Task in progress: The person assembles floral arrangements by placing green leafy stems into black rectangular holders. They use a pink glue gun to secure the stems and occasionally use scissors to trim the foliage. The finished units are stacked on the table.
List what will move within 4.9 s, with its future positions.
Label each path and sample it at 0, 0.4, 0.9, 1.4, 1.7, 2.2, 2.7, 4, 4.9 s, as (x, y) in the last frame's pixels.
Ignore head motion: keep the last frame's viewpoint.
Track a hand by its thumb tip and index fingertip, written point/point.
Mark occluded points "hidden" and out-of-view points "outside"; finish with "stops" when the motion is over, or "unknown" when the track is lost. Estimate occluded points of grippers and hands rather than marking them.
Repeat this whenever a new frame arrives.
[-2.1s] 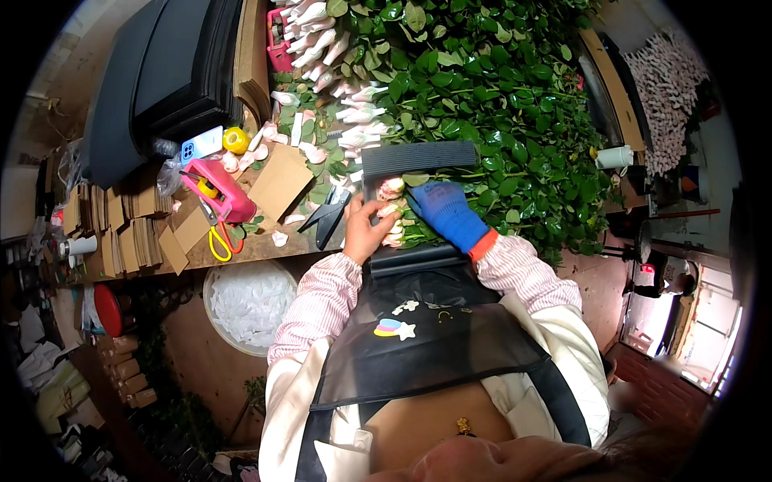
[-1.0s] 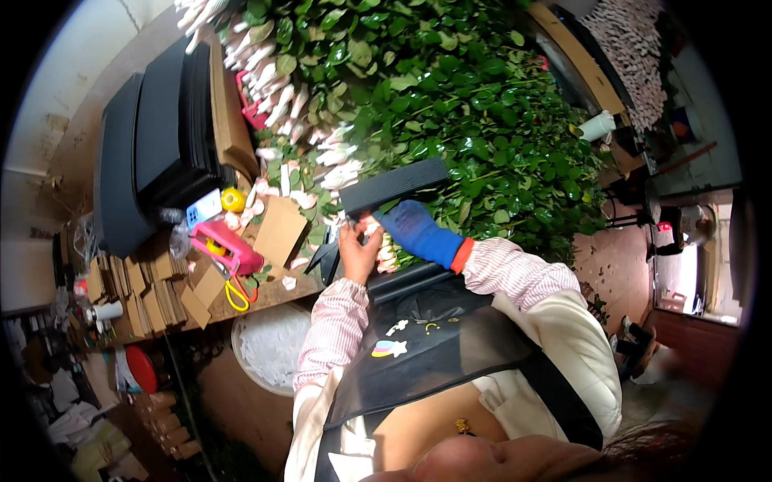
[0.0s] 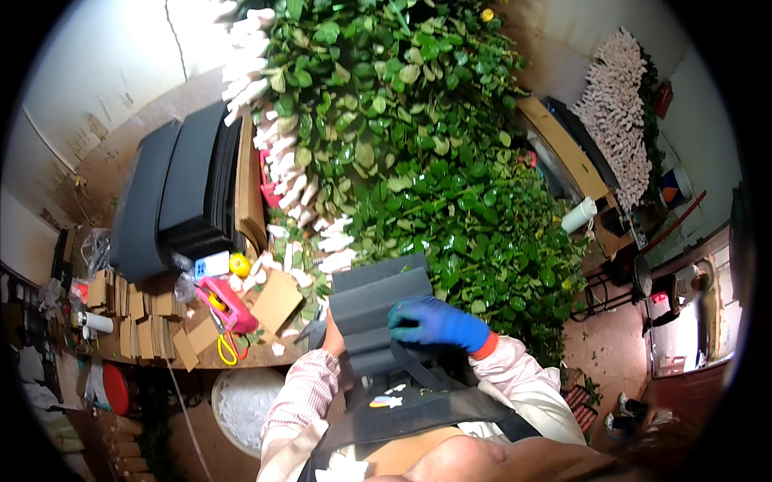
black corrugated wrapping sheet: (380, 313) (385, 309) (395, 314) (400, 315) (405, 311) (409, 270) (396, 282) (398, 283) (397, 302)
brown cardboard square: (275, 301) (275, 301) (275, 301) (275, 301) (275, 301) (277, 301) (359, 321) (376, 324) (363, 321)
left hand: (355, 314)/(354, 306) (364, 327)/(363, 307) (385, 334)/(380, 300) (388, 332)/(381, 298) (390, 332)/(383, 298) (398, 337)/(404, 306) (391, 330)/(389, 309) (387, 336)/(382, 298) (244, 354)/(235, 352)
right hand: (400, 332)/(401, 321) (389, 320)/(397, 297) (398, 381)/(390, 377) (456, 359)/(460, 349) (431, 328)/(431, 319) (286, 316)/(274, 303) (361, 318)/(359, 309) (393, 343)/(397, 330) (381, 349)/(373, 328)

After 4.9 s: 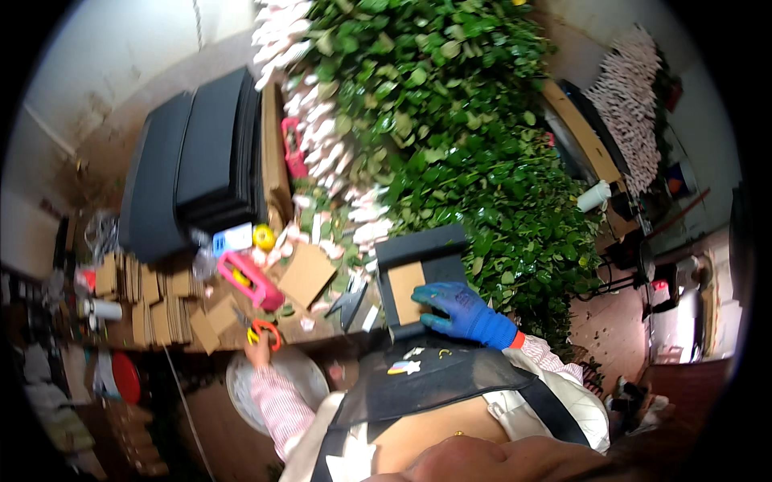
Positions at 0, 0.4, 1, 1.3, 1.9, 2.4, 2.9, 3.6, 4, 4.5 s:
yellow and orange scissors: (256, 329) (390, 328) (501, 233) (462, 39) outside outside outside (325, 278) (289, 295) (284, 293)
left hand: (266, 331)/(257, 330) (383, 326)/(365, 299) (447, 294)/(434, 271) (423, 310)/(417, 296) (420, 310)/(415, 300) (413, 300)/(412, 289) (415, 245)/(411, 227) (294, 305)/(305, 303) (282, 316)/(266, 321) (273, 320)/(253, 326)
right hand: (425, 319)/(418, 298) (402, 329)/(386, 315) (477, 250)/(469, 223) (462, 55)/(466, 35) outside outside (439, 10)/(450, 7) outside outside outside

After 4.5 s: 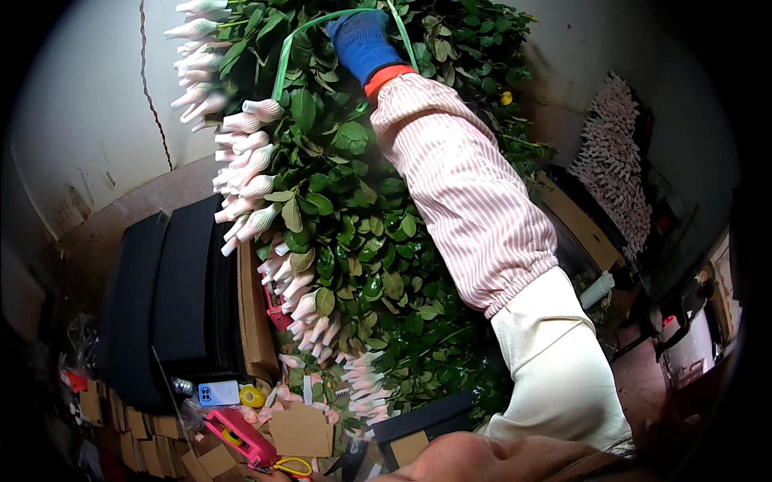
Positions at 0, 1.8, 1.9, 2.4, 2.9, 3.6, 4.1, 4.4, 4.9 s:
large bundle of leafy roses: (344, 42) (353, 58) (355, 58) (392, 58) (457, 199) (437, 307) (428, 310) stops
green plastic strap: (368, 11) (404, 8) outside outside (383, 57) stops
long-stemmed rose: hidden hidden hidden hidden hidden hidden (427, 334) (453, 354) (487, 434)
white foam net sleeve: hidden hidden hidden hidden hidden hidden hidden (332, 384) (404, 470)
left hand: (270, 464)/(249, 467) (347, 463)/(338, 456) (372, 465)/(366, 455) (319, 399)/(282, 333) (277, 335)/(316, 292) (343, 367)/(356, 368) (379, 455)/(382, 449) (421, 469)/(422, 461) (408, 473)/(417, 448)
right hand: (344, 41)/(340, 27) (418, 25)/outside (429, 37)/(422, 13) (466, 84)/(468, 82) (487, 250)/(487, 227) (476, 377)/(469, 358) (463, 338)/(452, 328) (506, 339)/(486, 325) (541, 403)/(522, 402)

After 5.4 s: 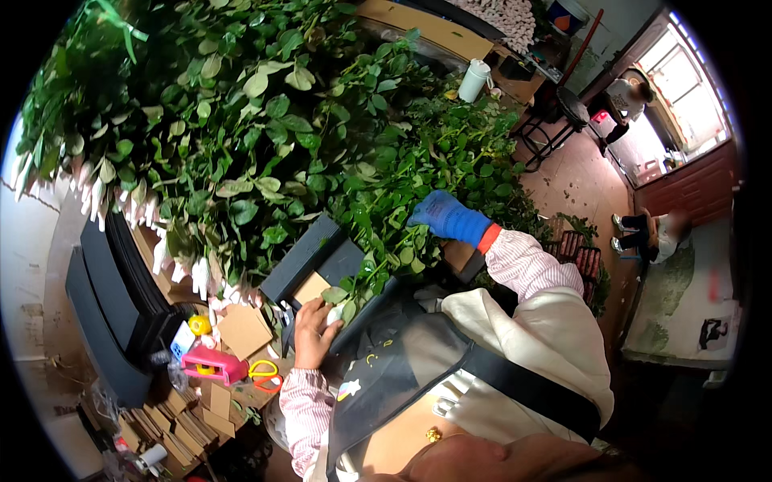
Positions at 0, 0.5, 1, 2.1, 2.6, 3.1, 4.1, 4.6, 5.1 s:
long-stemmed rose: (386, 255) (379, 251) (379, 275) (379, 275) (379, 275) (379, 275) (379, 275) (379, 275) hidden
long-stemmed rose: hidden hidden (277, 193) (388, 255) (385, 256) stops
long-stemmed rose: hidden hidden hidden hidden hidden (288, 211) (368, 254) (275, 189) (374, 236)
left hand: (339, 325)/(329, 307) (334, 316)/(327, 304) (338, 317)/(328, 303) (320, 312)/(323, 293) (340, 325)/(331, 299) (330, 322)/(332, 305) (334, 316)/(324, 303) (334, 314)/(326, 301) (338, 311)/(309, 288)
right hand: (427, 222)/(412, 224) (417, 221)/(397, 217) (307, 173)/(304, 170) (438, 231)/(421, 230) (430, 239)/(424, 229) (315, 175)/(307, 170) (394, 218)/(377, 219) (258, 209)/(239, 212) (404, 190)/(383, 196)

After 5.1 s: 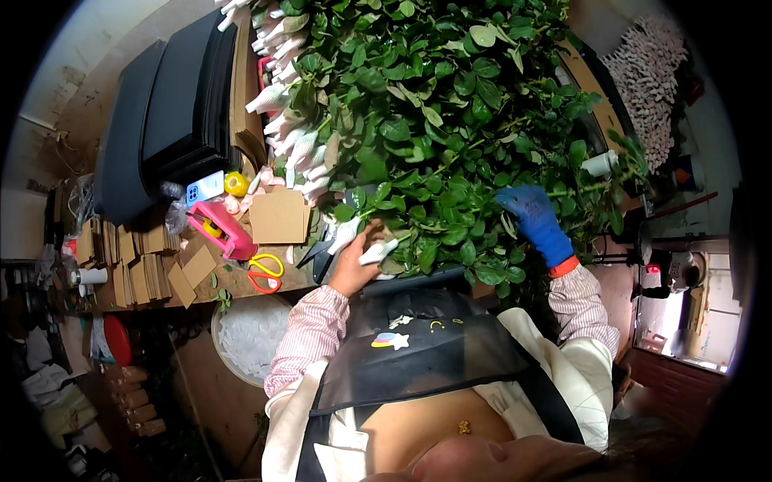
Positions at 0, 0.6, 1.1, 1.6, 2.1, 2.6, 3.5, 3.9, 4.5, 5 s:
long-stemmed rose: (440, 195) (439, 206) (403, 163) (406, 75) (409, 78) (410, 86) (491, 87) (495, 134) (478, 216) (469, 218)
left hand: (386, 261)/(376, 224) (375, 266)/(380, 236) (385, 265)/(386, 238) (384, 266)/(387, 239) (386, 267)/(390, 239) (386, 267)/(389, 239) (386, 247)/(382, 239) (385, 244)/(377, 229) (381, 247)/(367, 219) (388, 247)/(384, 219)
right hand: (515, 207)/(498, 197) (487, 186)/(463, 159) (442, 151)/(438, 152) (436, 68)/(415, 47) (454, 80)/(448, 73) (451, 91)/(435, 69) (523, 85)/(515, 64) (537, 136)/(520, 112) (518, 212)/(505, 202) (511, 216)/(505, 202)

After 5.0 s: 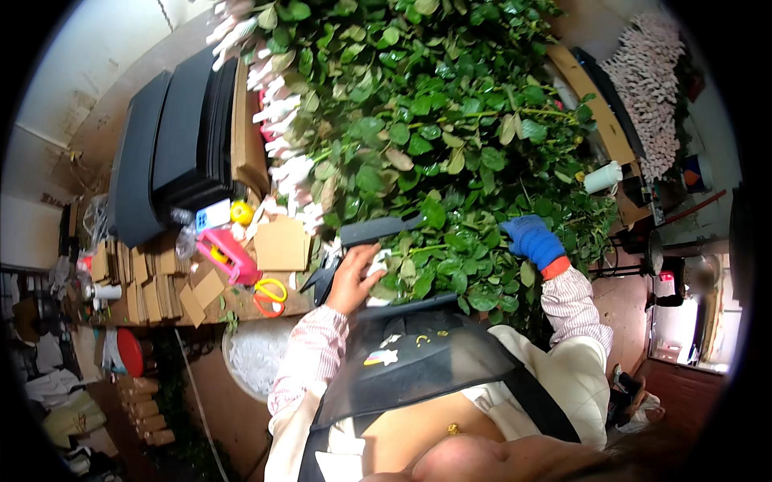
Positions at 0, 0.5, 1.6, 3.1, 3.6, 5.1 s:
long-stemmed rose: (458, 245) (368, 282) stops
long-stemmed rose: (428, 127) (420, 112) (442, 225) (445, 237) (442, 233) (430, 238)
white foam net sleeve: (293, 169) (298, 161) (385, 248) (328, 274) hidden hidden
left hand: (383, 274)/(378, 247) (387, 273)/(375, 249) (385, 271)/(372, 246) (313, 272)/(311, 278) (357, 267)/(357, 276) (378, 303)/(367, 299)
right hand: (507, 238)/(501, 224) (479, 121)/(455, 94) (397, 249)/(405, 238) (403, 260)/(406, 239) (404, 260)/(406, 238) (406, 297)/(407, 281)

